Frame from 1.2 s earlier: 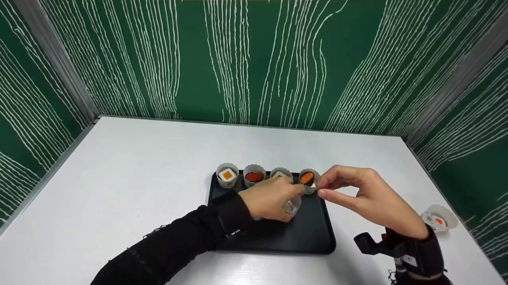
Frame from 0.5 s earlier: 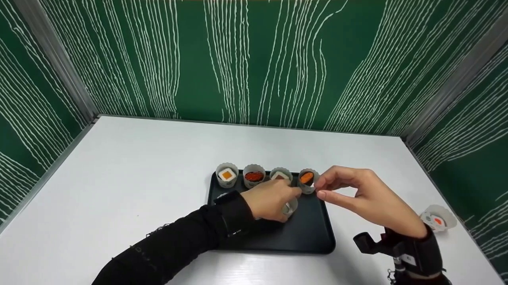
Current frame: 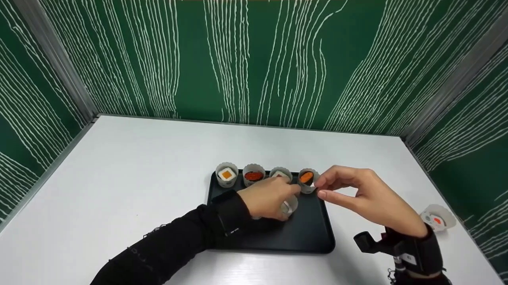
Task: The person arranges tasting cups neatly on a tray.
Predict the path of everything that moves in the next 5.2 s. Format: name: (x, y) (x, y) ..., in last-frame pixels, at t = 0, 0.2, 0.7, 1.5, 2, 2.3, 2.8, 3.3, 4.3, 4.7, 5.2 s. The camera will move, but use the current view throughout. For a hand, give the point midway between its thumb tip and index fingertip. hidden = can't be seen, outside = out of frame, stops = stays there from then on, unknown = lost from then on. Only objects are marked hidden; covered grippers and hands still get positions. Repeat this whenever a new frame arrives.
patterned paper cup with red-orange-centered sushi: (437, 219) (437, 219) (437, 219) (437, 219) (437, 219) (437, 219) (429, 216) (417, 209) (384, 190) (365, 189) (352, 194)
left hand: (301, 204) (301, 200) (288, 185) (268, 181) (265, 180) (264, 180) (264, 181) (264, 181) (271, 186) (289, 191) (310, 194)
right hand: (327, 191) (326, 193) (332, 188) (405, 180) (442, 193) (444, 204) (442, 215) unknown

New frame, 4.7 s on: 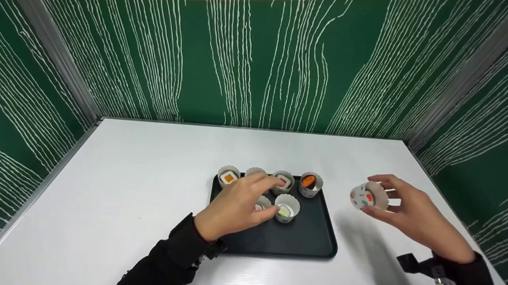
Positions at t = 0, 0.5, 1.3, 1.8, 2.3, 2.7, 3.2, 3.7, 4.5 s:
patterned paper cup with red-orange-centered sushi: (368, 197) (348, 200) (329, 208) (330, 209) (328, 208) (326, 208) (323, 207) (322, 207) (320, 213)
left hand: (291, 195) (312, 199) (328, 198) (330, 201) (330, 203) (332, 205) (339, 208) (336, 206) (331, 213)
right hand: (375, 193) (354, 196) (334, 203) (333, 205) (338, 205) (344, 211) (344, 215) (351, 211) (355, 209)

